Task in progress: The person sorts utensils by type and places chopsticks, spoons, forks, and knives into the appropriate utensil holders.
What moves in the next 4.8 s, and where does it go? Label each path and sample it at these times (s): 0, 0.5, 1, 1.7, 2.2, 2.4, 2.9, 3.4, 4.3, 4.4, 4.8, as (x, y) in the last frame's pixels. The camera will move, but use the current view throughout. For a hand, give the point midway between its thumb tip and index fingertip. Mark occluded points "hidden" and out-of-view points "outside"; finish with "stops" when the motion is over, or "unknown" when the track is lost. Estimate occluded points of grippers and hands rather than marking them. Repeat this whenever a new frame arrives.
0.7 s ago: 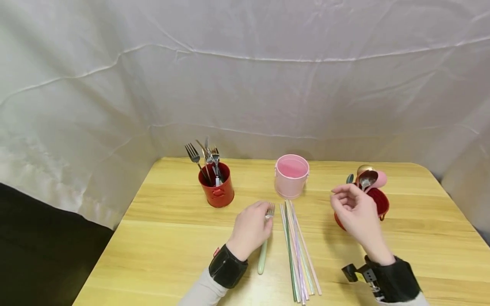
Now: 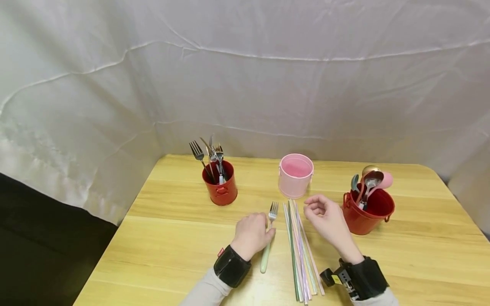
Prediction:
fork with pale green handle: (269, 238) (270, 236) (271, 230) (266, 218) (264, 211) (262, 205) (255, 195) (232, 180) (214, 164) stops
left hand: (271, 229) (271, 235) (268, 235) (268, 222) (268, 213) (265, 206) (258, 196) (235, 178) (216, 163) stops
right hand: (307, 206) (306, 207) (307, 207) (309, 205) (309, 205) (308, 205) (305, 206) (293, 199) (288, 201) (288, 201) (294, 200)

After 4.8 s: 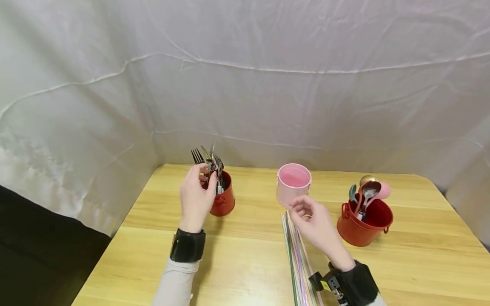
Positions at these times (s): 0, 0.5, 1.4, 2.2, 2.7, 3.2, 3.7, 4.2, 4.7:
purple chopstick: (298, 262) (298, 262) (298, 262) (300, 261) (301, 261) (307, 259) (305, 238) (307, 211) (333, 146)
left hand: (215, 170) (265, 201) (276, 230) (277, 233) (276, 231) (276, 230) (275, 228) (272, 215) (272, 200)
right hand: (292, 209) (302, 211) (301, 241) (302, 254) (304, 255) (304, 244) (302, 224) (309, 200) (329, 151)

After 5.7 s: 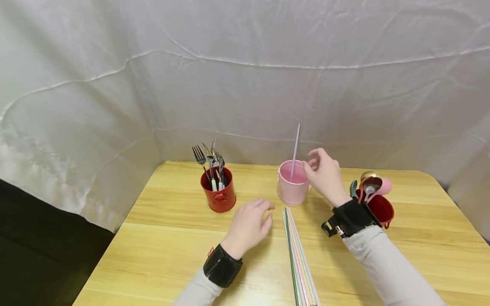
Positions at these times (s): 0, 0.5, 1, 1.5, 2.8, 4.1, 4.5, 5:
pale pink chopstick: (303, 254) (303, 254) (303, 254) (303, 254) (309, 253) (312, 253) (316, 250) (314, 229)
left hand: (274, 212) (276, 223) (277, 244) (276, 253) (276, 253) (276, 251) (276, 248) (278, 235)
right hand: (308, 160) (305, 192) (302, 231) (303, 250) (306, 252) (312, 252) (312, 246) (311, 223)

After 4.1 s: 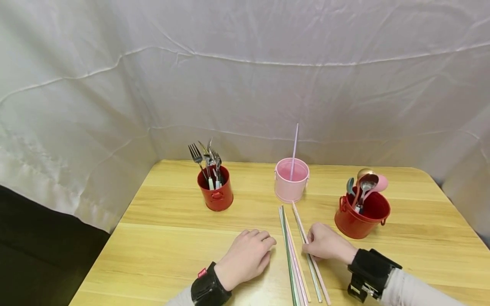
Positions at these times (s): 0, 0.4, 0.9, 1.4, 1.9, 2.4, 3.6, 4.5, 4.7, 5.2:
pale pink chopstick: (310, 251) (314, 248) (312, 227) (310, 173) (320, 132) (307, 145) (294, 154) stops
left hand: (274, 249) (273, 246) (276, 233) (277, 213) (276, 207) (277, 210) (271, 234) (270, 252) stops
right hand: (309, 250) (310, 243) (309, 221) (308, 174) (314, 138) (305, 149) (304, 204) (310, 248) (310, 251) (314, 253)

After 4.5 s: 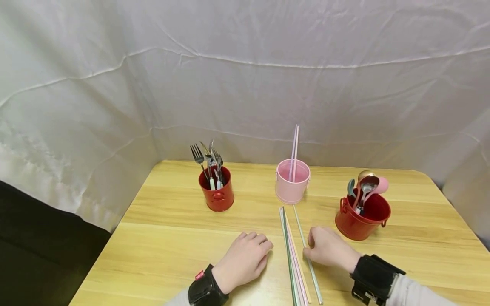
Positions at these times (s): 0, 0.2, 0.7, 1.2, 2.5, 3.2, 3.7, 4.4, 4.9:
pale green chopstick: (307, 252) (307, 253) (314, 254) (315, 252) (309, 198) (313, 135) (305, 143) (300, 153) (300, 153)
left hand: (271, 252) (270, 253) (271, 253) (271, 253) (273, 218) (275, 193) (279, 207) (284, 223) (306, 263)
right hand: (310, 249) (310, 252) (314, 254) (315, 253) (312, 205) (310, 148) (305, 152) (307, 180) (313, 210)

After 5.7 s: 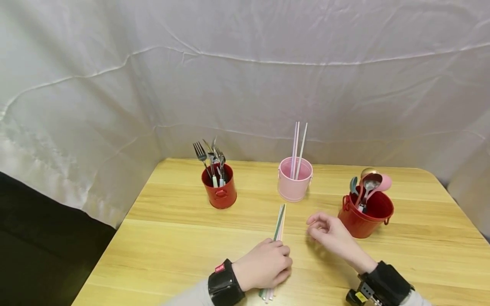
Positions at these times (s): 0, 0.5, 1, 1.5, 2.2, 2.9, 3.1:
dark green chopstick: (273, 247) (249, 232) (247, 235) (245, 233) (249, 227) (260, 197) hidden
left hand: (290, 272) (273, 241) (250, 231) (247, 232) (250, 230) (263, 195) unknown
right hand: (310, 227) (303, 223) (299, 228) (294, 230) (296, 232) (305, 203) unknown

